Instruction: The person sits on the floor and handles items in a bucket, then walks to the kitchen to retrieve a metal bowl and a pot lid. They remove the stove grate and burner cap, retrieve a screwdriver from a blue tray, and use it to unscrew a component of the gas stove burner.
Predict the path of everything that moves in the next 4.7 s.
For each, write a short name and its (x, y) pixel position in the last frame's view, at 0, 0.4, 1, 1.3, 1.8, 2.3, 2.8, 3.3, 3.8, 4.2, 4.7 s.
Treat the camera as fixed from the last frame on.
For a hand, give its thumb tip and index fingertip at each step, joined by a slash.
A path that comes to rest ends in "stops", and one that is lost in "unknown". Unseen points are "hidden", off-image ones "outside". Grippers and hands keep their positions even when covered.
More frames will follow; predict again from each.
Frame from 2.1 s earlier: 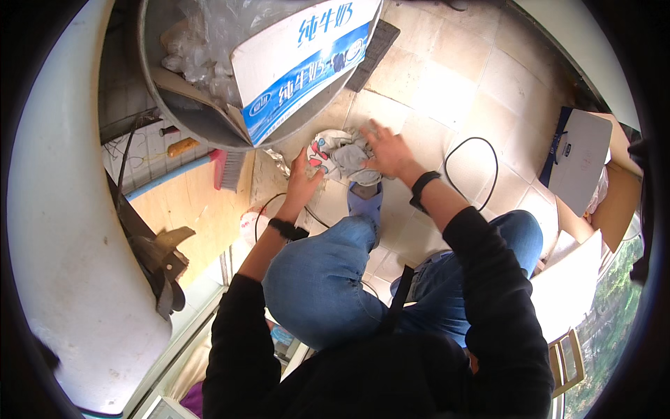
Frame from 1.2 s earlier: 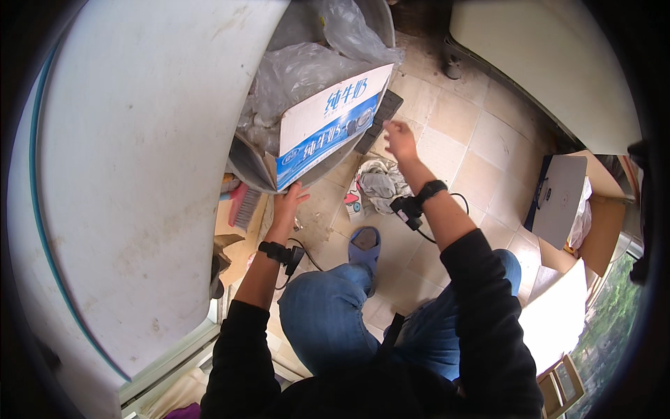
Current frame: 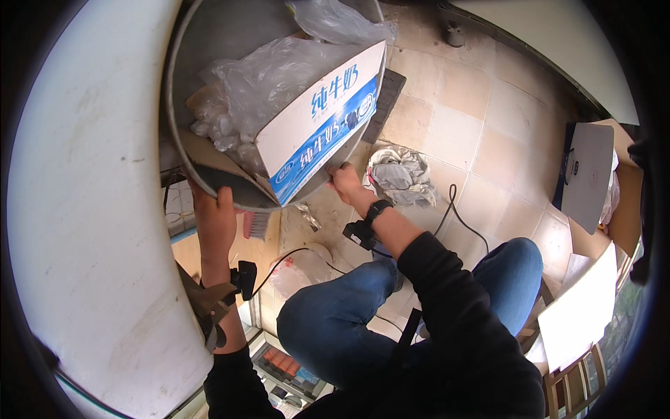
large metal pot holding a milk carton and plastic bags: (274, 94) (263, 99) (267, 100) (253, 116) (263, 100) (266, 106) (261, 105) (265, 78) (274, 68) (272, 67) (279, 71)
dark flat board: (385, 105) (385, 105) (385, 105) (385, 105) (385, 105) (385, 105) (385, 105) (386, 76) (387, 72) (380, 74) (380, 74)
left hand: (224, 192)/(200, 167) (242, 209)/(230, 191) (264, 216)/(265, 206) (269, 209)/(265, 199) (236, 226)/(204, 211) (208, 191)/(205, 208) (229, 199)/(228, 212) (233, 212)/(224, 214) (230, 213)/(217, 210) (237, 221)/(227, 222) (228, 217)/(217, 214)
right hand: (325, 168)/(329, 166) (337, 159)/(341, 159) (330, 172)/(333, 165) (331, 160)/(331, 155) (318, 182)/(310, 183) (322, 174)/(323, 169) (341, 158)/(344, 162) (372, 114)/(392, 91) (371, 105)/(389, 80) (383, 105)/(387, 80) (372, 100)/(385, 76)

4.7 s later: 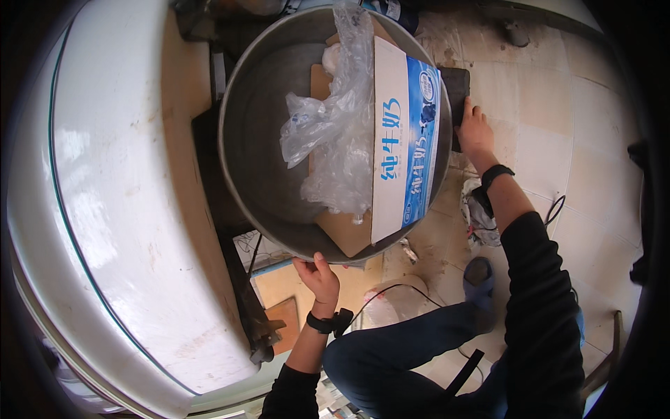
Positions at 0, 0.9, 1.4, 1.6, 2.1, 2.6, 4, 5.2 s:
left hand: (318, 253)/(310, 250) (313, 257)/(301, 245) (304, 260)/(305, 256) (303, 265)/(312, 263) (332, 274)/(343, 274) (372, 291)/(381, 286) (395, 339)/(398, 327) (355, 415)/(359, 406)
right hand: (462, 127)/(469, 98) (475, 117)/(466, 94) (485, 128)/(477, 114) (491, 133)/(484, 115) (516, 144)/(512, 133) (473, 206)/(468, 182) (493, 279)/(502, 259) (567, 394)/(576, 378)

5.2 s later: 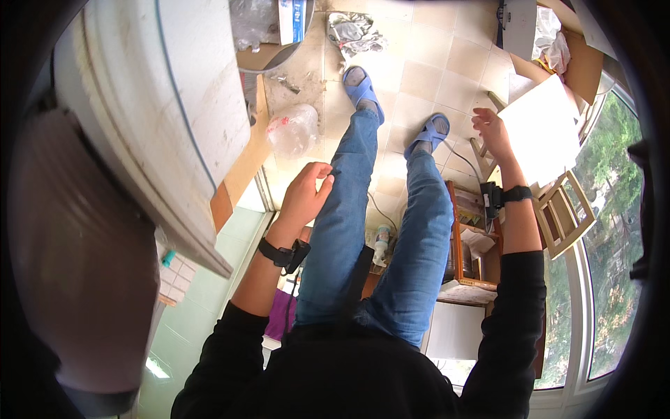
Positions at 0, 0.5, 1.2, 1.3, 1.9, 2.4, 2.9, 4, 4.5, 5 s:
crumpled grey-white printed cloth: (354, 34) (354, 34) (354, 34) (354, 34) (354, 34) (354, 34) (354, 34) (351, 140) (276, 75) (276, 75)
round tub wrapped in clear plastic with red print: (293, 131) (293, 131) (293, 131) (293, 131) (296, 126) (281, 120) stops
left hand: (331, 179)/(328, 170) (337, 239)/(336, 234) (314, 247)/(316, 245) (315, 241)/(318, 239) (301, 145)/(302, 145) (289, 137)/(293, 137) (322, 168)/(327, 166) (346, 168)/(345, 160) (332, 214)/(335, 218) (313, 271)/(317, 271)
right hand: (472, 118)/(472, 111) (447, 167)/(447, 157) (349, 183)/(354, 179) (336, 170)/(340, 164) (314, 129)/(320, 119) (302, 119)/(309, 113) (375, 80)/(384, 58) (356, 134)/(361, 119) (355, 151)/(352, 139) (354, 191)/(356, 178)

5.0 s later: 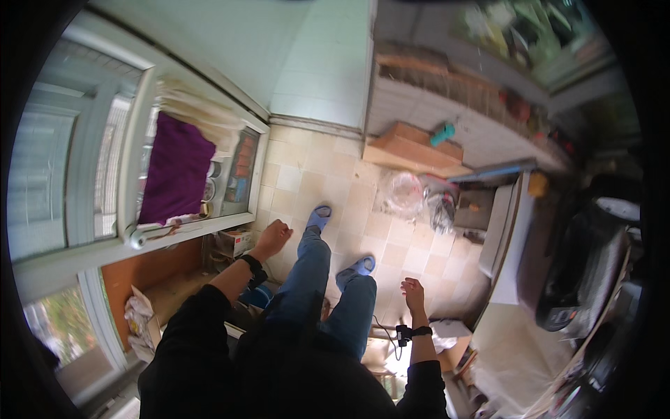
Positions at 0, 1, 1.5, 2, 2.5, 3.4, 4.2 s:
left hand: (290, 232)/(286, 234) (242, 86)/(247, 79) outside outside outside outside/(511, 1) (511, 55)/(514, 63)
right hand: (403, 282)/(404, 279) (299, 81)/(307, 83) outside outside outside/(449, 3) (455, 10)/(452, 19) (455, 27)/(444, 27)

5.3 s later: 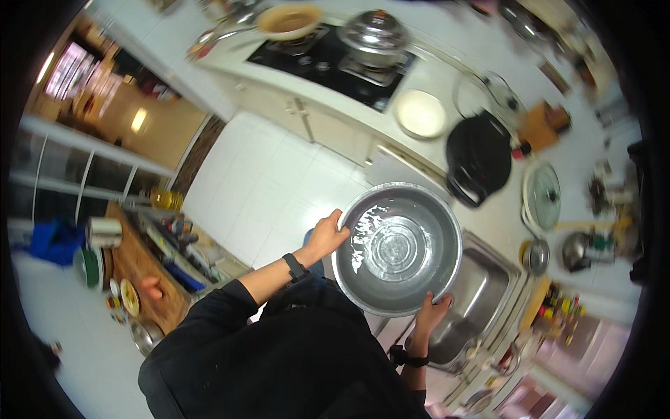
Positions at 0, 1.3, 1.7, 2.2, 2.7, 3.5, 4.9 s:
stainless steel basin: (397, 249) (147, 127) (126, 112) (108, 107) (96, 104) (92, 86) (136, 19)
left hand: (346, 228)/(340, 222) (138, 158)/(138, 162) (118, 137)/(119, 140) (103, 128)/(103, 130) (90, 120)/(90, 122) (86, 99)/(86, 100) (131, 23)/(131, 24)
right hand: (430, 291)/(435, 294) (170, 99)/(172, 97) (143, 89)/(146, 86) (121, 89)/(123, 87) (107, 90)/(109, 88) (100, 77)/(102, 76) (140, 19)/(141, 19)

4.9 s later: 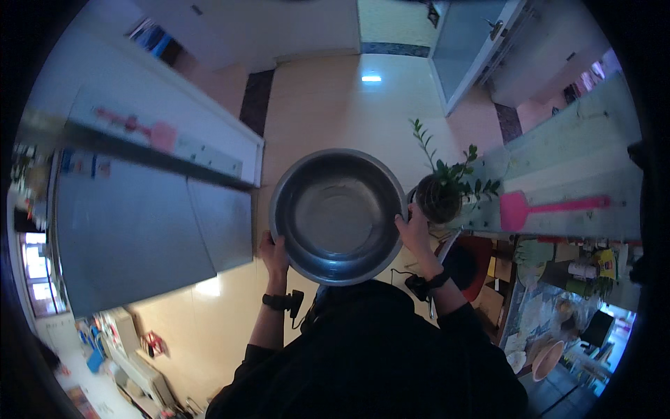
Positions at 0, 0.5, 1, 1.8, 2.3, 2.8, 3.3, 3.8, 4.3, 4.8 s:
stainless steel basin: (339, 217) (371, 67) outside outside outside outside outside outside outside outside
left hand: (280, 236)/(280, 236) (322, 61)/(320, 64) outside outside outside outside outside outside outside outside
right hand: (395, 217)/(403, 214) (416, 78)/(422, 82) (431, 9)/(436, 11) outside outside outside outside outside outside outside

